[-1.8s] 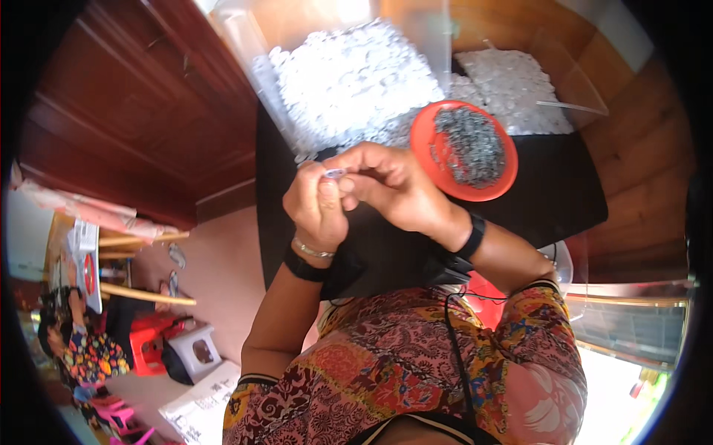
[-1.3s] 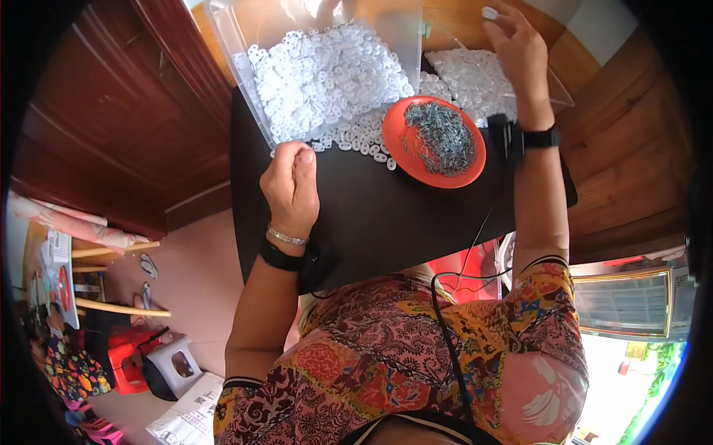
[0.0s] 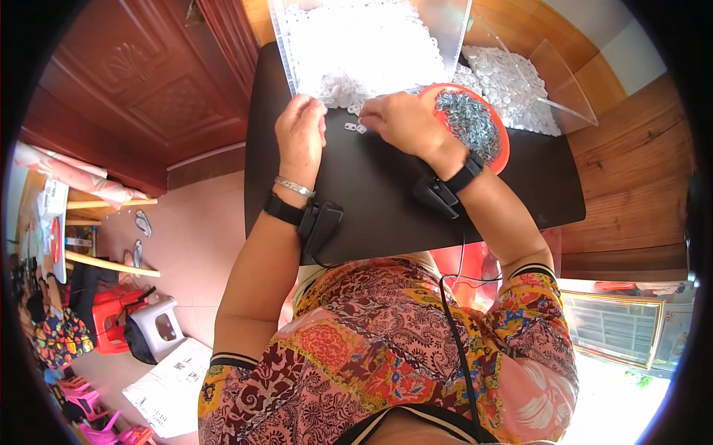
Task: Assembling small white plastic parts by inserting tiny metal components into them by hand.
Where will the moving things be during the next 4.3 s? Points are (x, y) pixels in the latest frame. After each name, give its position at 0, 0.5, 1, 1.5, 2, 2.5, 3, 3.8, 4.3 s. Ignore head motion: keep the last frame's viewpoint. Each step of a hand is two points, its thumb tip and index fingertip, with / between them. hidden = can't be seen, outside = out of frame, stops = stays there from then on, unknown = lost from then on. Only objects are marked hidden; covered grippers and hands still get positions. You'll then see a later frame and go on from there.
tiny metal pin: hidden hidden hidden hidden hidden (435, 103) (373, 113) (368, 127) (365, 124)
left hand: (321, 102)/(324, 113) (362, 125)/(365, 138) (354, 119)/(357, 137) (345, 121)/(346, 137) (346, 120)/(347, 136) (350, 118)/(353, 133) (365, 127)/(364, 141) (368, 130)/(364, 148) (365, 126)/(363, 144)
right hand: (366, 122)/(365, 114) (366, 122)/(360, 120) (366, 125)/(357, 118) (415, 100)/(411, 94) (448, 129)/(445, 128) (438, 108)/(437, 103) (380, 109)/(376, 116) (370, 122)/(374, 132) (369, 120)/(370, 124)

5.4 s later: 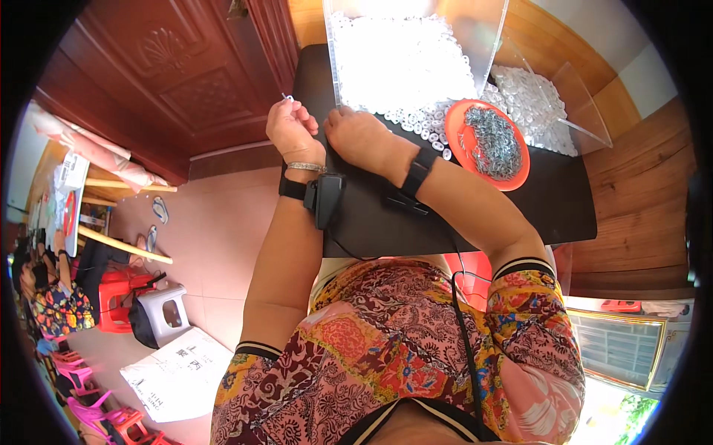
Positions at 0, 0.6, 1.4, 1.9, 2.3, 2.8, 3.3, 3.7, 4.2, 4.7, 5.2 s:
white plastic two-hole base: (290, 99) (324, 102) (355, 108) (387, 126) (387, 127) (386, 129) (384, 126) (383, 122) (384, 126) stops
tiny metal pin: (284, 95) (321, 96) (360, 109) (387, 120) hidden hidden hidden hidden hidden hidden hidden
left hand: (287, 100)/(295, 105) (321, 101)/(325, 110) (350, 108)/(354, 116) (382, 124)/(384, 136) (383, 126)/(386, 140) (381, 128)/(384, 142) (382, 125)/(385, 138) (379, 123)/(385, 131) (376, 115)/(384, 128) (374, 117)/(381, 133) (375, 119)/(380, 141)
right hand: (338, 138)/(338, 134) (406, 122)/(397, 114) (385, 131)/(385, 127) (403, 114)/(395, 111) (401, 120)/(397, 113) (395, 125)/(391, 120) unknown

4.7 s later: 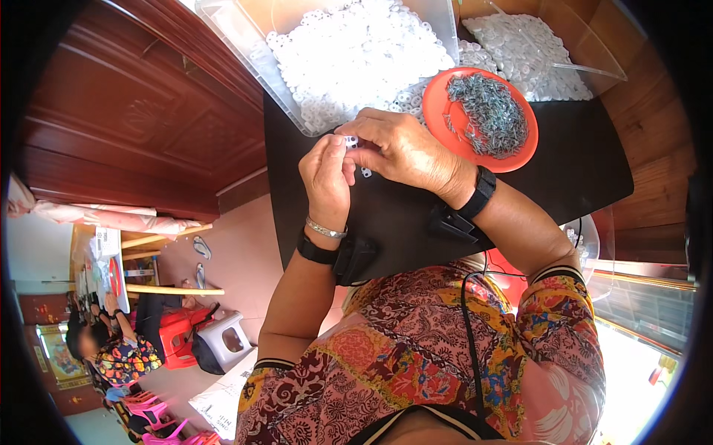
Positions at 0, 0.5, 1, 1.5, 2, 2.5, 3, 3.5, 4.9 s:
white plastic two-hole base: (351, 144) (353, 145) (354, 149) (349, 145) (343, 141) (338, 181) (340, 176) (343, 155) (351, 140)
white plastic oval cap: (351, 140) (353, 143) (354, 146) (349, 142) (343, 137) (338, 177) (339, 173) (342, 152) (350, 138)
left hand: (336, 135)/(352, 146) (338, 137)/(353, 156) (337, 139)/(354, 159) (328, 135)/(346, 149) (329, 147)/(340, 139) (326, 190)/(329, 165) (325, 183)/(334, 167) (325, 155)/(338, 148) (337, 134)/(349, 141)
right hand: (354, 159)/(342, 135) (357, 155)/(351, 142) (357, 156)/(349, 146) (346, 154)/(338, 133) (351, 155)/(344, 136) (349, 194)/(334, 179) (344, 185)/(340, 180) (350, 167)/(338, 152) (351, 152)/(345, 132)

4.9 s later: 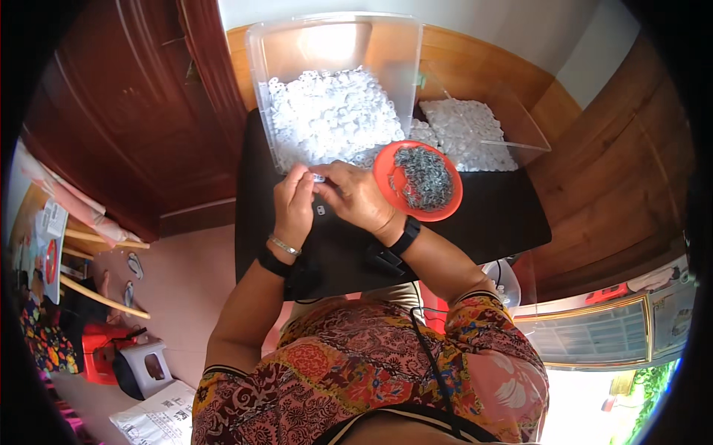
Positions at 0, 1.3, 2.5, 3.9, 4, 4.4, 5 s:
left hand: (308, 172)/(315, 180) (265, 156)/(272, 164) (329, 185)/(332, 190) (329, 185)/(330, 195) (329, 185)/(330, 195) (329, 184)/(331, 195) (336, 187)/(338, 197)
right hand: (318, 187)/(317, 171) (357, 123)/(355, 116) (338, 192)/(330, 181) (400, 187)/(402, 185) (401, 188)/(403, 186) (403, 181)/(405, 179) (375, 160)/(371, 155)

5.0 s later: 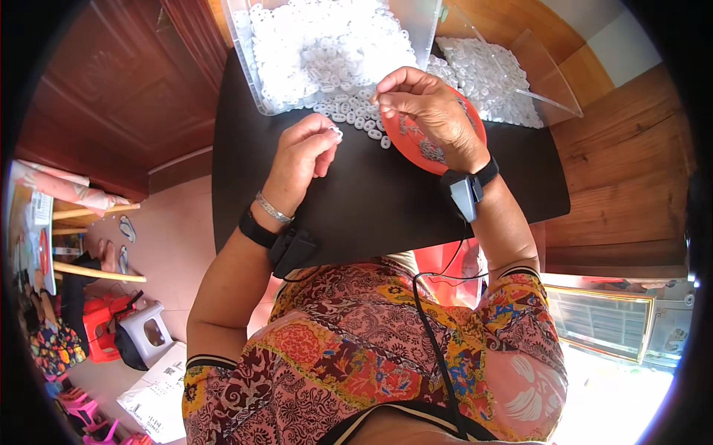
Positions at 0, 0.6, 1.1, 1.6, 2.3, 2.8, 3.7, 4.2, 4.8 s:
white plastic two-hole base: (338, 132) (340, 135) (341, 139) (340, 138) (333, 128) (331, 129) (323, 127) (328, 134) (329, 135)
white plastic oval cap: (424, 86) (424, 86) (424, 86) (424, 86) (421, 86) (417, 90) (342, 116) (337, 115) (331, 123)
tiny metal pin: (374, 101) (341, 126) (340, 132) (340, 134) (334, 125) (331, 125) (324, 120) (329, 128) hidden
left hand: (332, 131)/(335, 144) (337, 134)/(339, 146) (337, 138)/(339, 151) (338, 140)/(336, 150) (329, 131)/(328, 142) (329, 131)/(327, 141) (317, 127)/(321, 138) (324, 133)/(326, 146) (323, 133)/(327, 147)
right hand: (384, 98)/(378, 92) (351, 125)/(346, 119) (348, 133)/(345, 129) (355, 128)/(347, 119) (420, 90)/(428, 85) (421, 94)/(427, 89) (351, 112)/(343, 109) (345, 119)/(339, 113) (338, 130)/(333, 123)

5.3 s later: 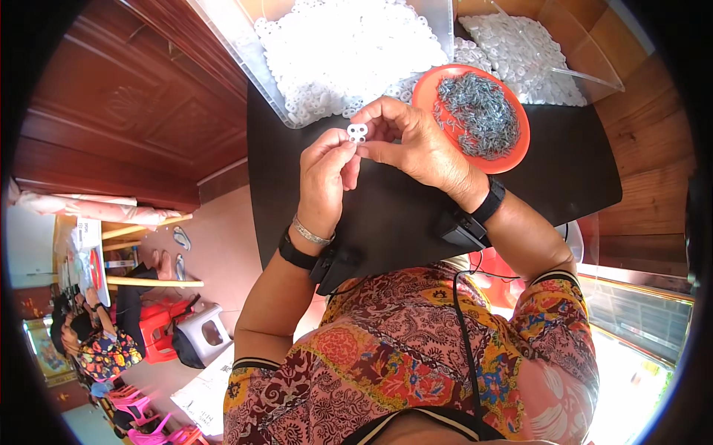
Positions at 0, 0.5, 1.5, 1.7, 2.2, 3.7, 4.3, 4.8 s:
white plastic two-hole base: (358, 138) (356, 134) (352, 147) (352, 143) (352, 148) (360, 152) stops
white plastic oval cap: (358, 130) (357, 124) (352, 138) (353, 138) (350, 136) (360, 143) (363, 148) (362, 151)
left hand: (347, 140)/(357, 154) (352, 137)/(357, 148) (346, 141)/(352, 142) (347, 137)/(356, 149) (340, 136)/(352, 152) (345, 139)/(356, 158) (343, 148)/(359, 158) (339, 142)/(347, 164)
right hand: (361, 151)/(355, 130) (365, 145)/(356, 121) (363, 149)/(352, 132) (363, 151)/(354, 137) (359, 151)/(349, 134) (354, 165)/(353, 140) (360, 172)/(358, 151) (356, 163)/(356, 150)

